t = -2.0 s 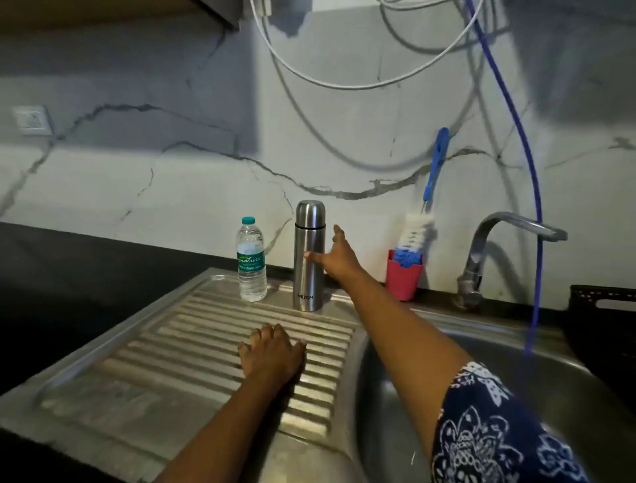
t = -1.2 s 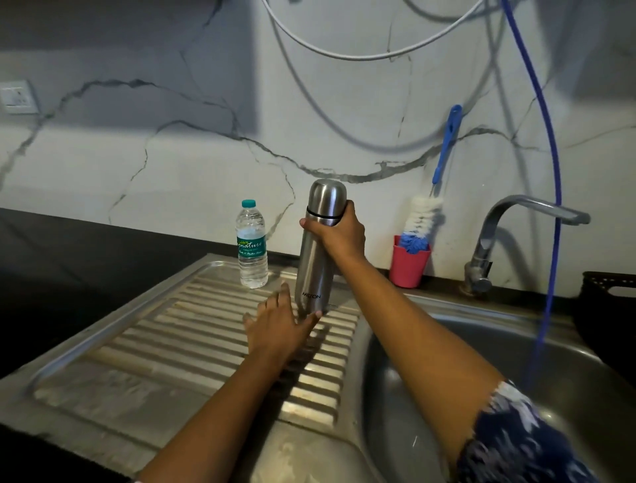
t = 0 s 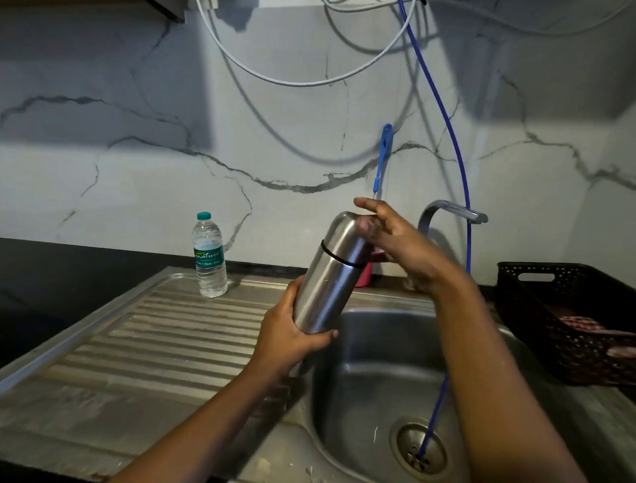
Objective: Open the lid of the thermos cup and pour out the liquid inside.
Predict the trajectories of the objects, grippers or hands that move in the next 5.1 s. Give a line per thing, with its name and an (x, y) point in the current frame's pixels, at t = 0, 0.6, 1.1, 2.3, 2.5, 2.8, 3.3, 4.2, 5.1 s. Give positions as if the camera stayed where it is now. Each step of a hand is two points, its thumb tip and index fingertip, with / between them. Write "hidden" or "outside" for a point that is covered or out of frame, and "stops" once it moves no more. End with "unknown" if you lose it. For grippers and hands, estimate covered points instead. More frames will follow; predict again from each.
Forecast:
stainless steel thermos body: (313, 307) (305, 315) (303, 316) (262, 289) (224, 278) (199, 282) (244, 281) (314, 321) (313, 321)
steel thermos cup lid: (349, 239) (356, 254) (356, 257) (341, 242) (295, 285) (273, 309) stops
black thermos stopper: hidden hidden hidden (286, 214) (228, 199) (190, 200) (261, 201) (375, 249) (379, 271)
left hand: (340, 335)/(309, 276) (325, 337)/(303, 276) (322, 338)/(301, 278) (285, 305)/(248, 258) (251, 290)/(209, 254) (227, 285)/(185, 257) (265, 295)/(230, 252) (343, 349)/(316, 284) (331, 346)/(316, 280)
right hand: (347, 212)/(350, 200) (342, 234)/(346, 213) (346, 239)/(352, 224) (330, 249)/(346, 224) (293, 293)/(298, 271) (273, 318)/(274, 294) (321, 240)/(325, 236) (349, 249)/(353, 243) (355, 245)/(377, 266)

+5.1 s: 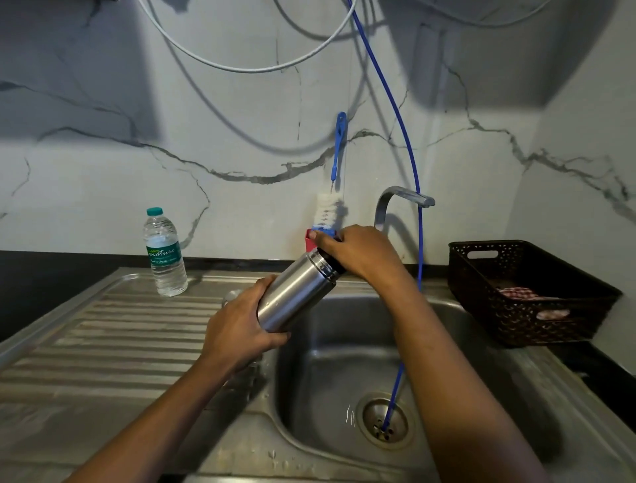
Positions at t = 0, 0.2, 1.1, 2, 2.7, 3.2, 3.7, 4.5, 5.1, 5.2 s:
stainless steel thermos body: (273, 311) (269, 312) (262, 305) (136, 262) (208, 252) (345, 306) (390, 342) (401, 344) (397, 340) (396, 340)
black thermos stopper: (333, 257) (336, 258) (327, 228) (222, 346) (208, 350) stops
left hand: (292, 333)/(274, 270) (288, 335)/(272, 272) (277, 332)/(260, 273) (169, 280)/(126, 252) (242, 279)/(203, 235) (355, 338)/(336, 276) (286, 348)/(275, 322) stops
right hand: (309, 233)/(333, 253) (316, 243)/(321, 248) (317, 243)/(315, 216) (218, 370)/(217, 326) (261, 259)/(270, 242) (322, 279)/(345, 253) (359, 337)/(376, 296) (369, 359)/(362, 308) (369, 359)/(356, 309) (369, 360)/(355, 308)

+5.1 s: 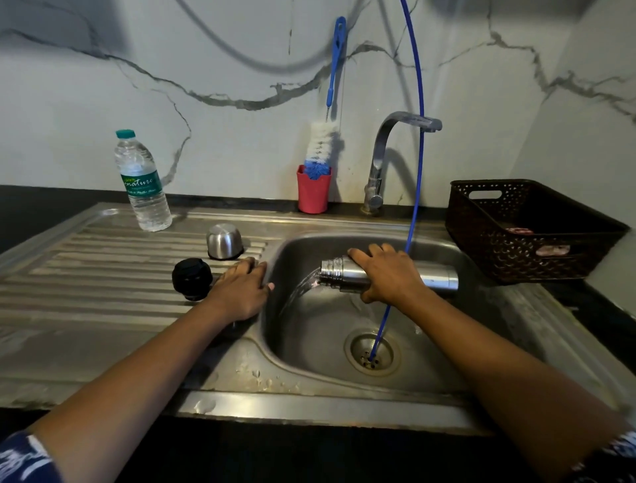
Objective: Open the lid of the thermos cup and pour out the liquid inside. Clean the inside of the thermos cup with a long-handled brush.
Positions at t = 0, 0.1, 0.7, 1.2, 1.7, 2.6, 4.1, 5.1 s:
stainless steel thermos body: (390, 276) (388, 277) (393, 271) (397, 258) (375, 210) (378, 227) (288, 238) (287, 237)
blue and white long-handled bottle brush: (328, 114) (328, 114) (328, 114) (328, 114) (328, 114) (328, 114) (328, 102) (338, 84)
left hand: (272, 281)/(265, 257) (272, 281)/(265, 258) (273, 282)/(265, 259) (273, 282)/(265, 259) (272, 283)/(265, 261) (272, 283)/(265, 259) (300, 231)/(287, 224) (299, 231)/(287, 222)
right hand: (359, 294)/(348, 245) (359, 295)/(347, 245) (366, 290)/(349, 245) (373, 274)/(349, 238) (354, 243)/(319, 224) (359, 261)/(324, 226) (335, 109)/(321, 100) (354, 72)/(347, 81)

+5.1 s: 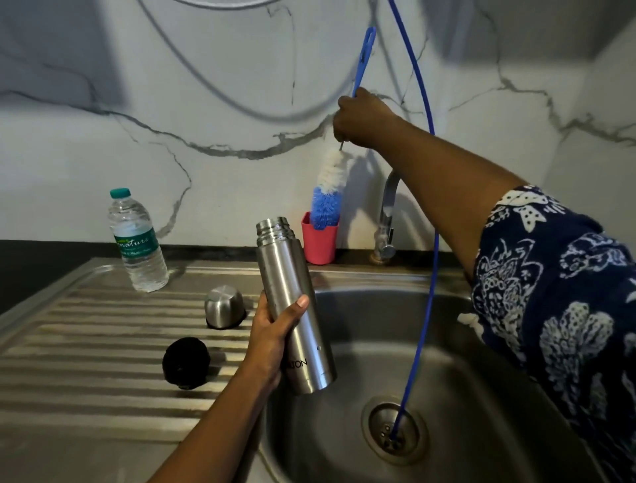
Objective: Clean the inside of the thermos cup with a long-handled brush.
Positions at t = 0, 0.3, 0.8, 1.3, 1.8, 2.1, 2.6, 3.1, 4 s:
stainless steel thermos body: (294, 307) (296, 309) (306, 312) (322, 313) (327, 316) (330, 323) (331, 322) (353, 337) (317, 304)
blue and white long-handled bottle brush: (345, 134) (366, 100) (464, 65) (486, 48) (508, 30) (483, 67) (517, 87) (528, 128) (411, 245)
left hand: (308, 304)/(293, 286) (312, 308)/(295, 285) (333, 317)/(303, 278) (353, 335)/(314, 276) (351, 338)/(317, 277) (358, 348)/(326, 286) (363, 350)/(327, 282) (383, 367)/(347, 291) (337, 334)/(317, 254)
right hand: (361, 122)/(353, 130) (387, 87)/(373, 94) (475, 53)/(457, 56) (492, 38)/(466, 42) (518, 16)/(490, 17) (492, 55)/(464, 62) (524, 91)/(498, 94) (534, 114)/(506, 120) (427, 228)/(419, 214)

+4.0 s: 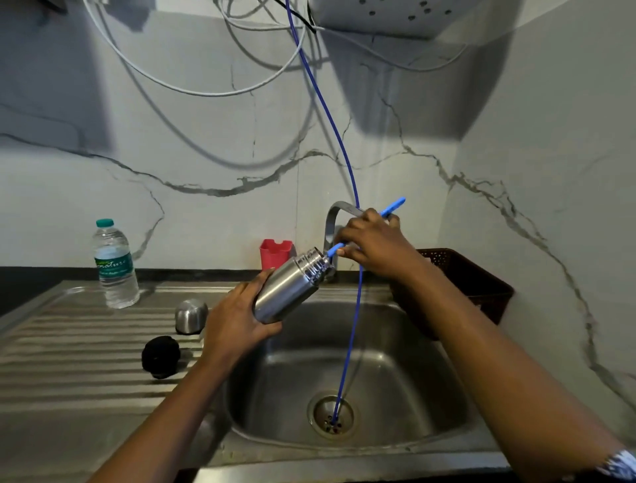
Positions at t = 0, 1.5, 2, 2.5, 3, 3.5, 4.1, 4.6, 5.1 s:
stainless steel thermos body: (266, 305) (234, 294) (235, 293) (236, 292) (241, 297) (244, 297) (234, 294) stops
blue and white long-handled bottle brush: (324, 258) (349, 213) (345, 207) (307, 228) (301, 247) (306, 246) (316, 224) (341, 207) (355, 201)
left hand: (281, 326)/(267, 268) (251, 316)/(237, 256) (256, 311)/(236, 255) (257, 310)/(234, 255) (263, 315)/(241, 260) (264, 315)/(243, 260) (255, 312)/(233, 257) (260, 314)/(238, 258) (257, 314)/(239, 257)
right hand: (337, 248)/(335, 239) (363, 203)/(362, 201) (355, 198)/(355, 195) (315, 215)/(319, 211) (301, 240)/(306, 235) (308, 231)/(311, 225) (319, 213)/(322, 208) (345, 198)/(346, 193) (360, 189)/(363, 184)

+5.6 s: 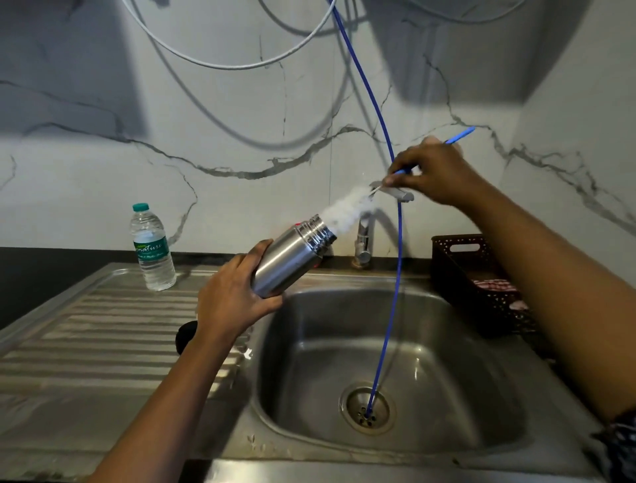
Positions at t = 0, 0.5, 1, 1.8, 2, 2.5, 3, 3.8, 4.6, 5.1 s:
stainless steel thermos body: (263, 279) (268, 284) (271, 287) (265, 281) (266, 284) (260, 284) (255, 278) (242, 277) (240, 280) (236, 277)
blue and white long-handled bottle brush: (377, 190) (339, 230) (332, 235) (354, 216) (369, 204) (330, 244) (329, 245) (324, 265) (319, 264) (316, 259)
left hand: (284, 298)/(263, 238) (288, 305)/(270, 246) (289, 306)/(273, 247) (286, 303)/(267, 243) (288, 306)/(269, 246) (280, 307)/(269, 245) (268, 308)/(266, 243) (248, 305)/(257, 245) (251, 311)/(258, 246) (246, 308)/(254, 244)
right hand: (382, 175)/(386, 169) (339, 221)/(344, 214) (329, 226)/(333, 220) (353, 206)/(360, 199) (369, 192)/(376, 188) (367, 231)/(360, 214) (356, 241)/(353, 234) (343, 257)/(348, 273) (342, 262)/(349, 257) (338, 261)/(341, 257)

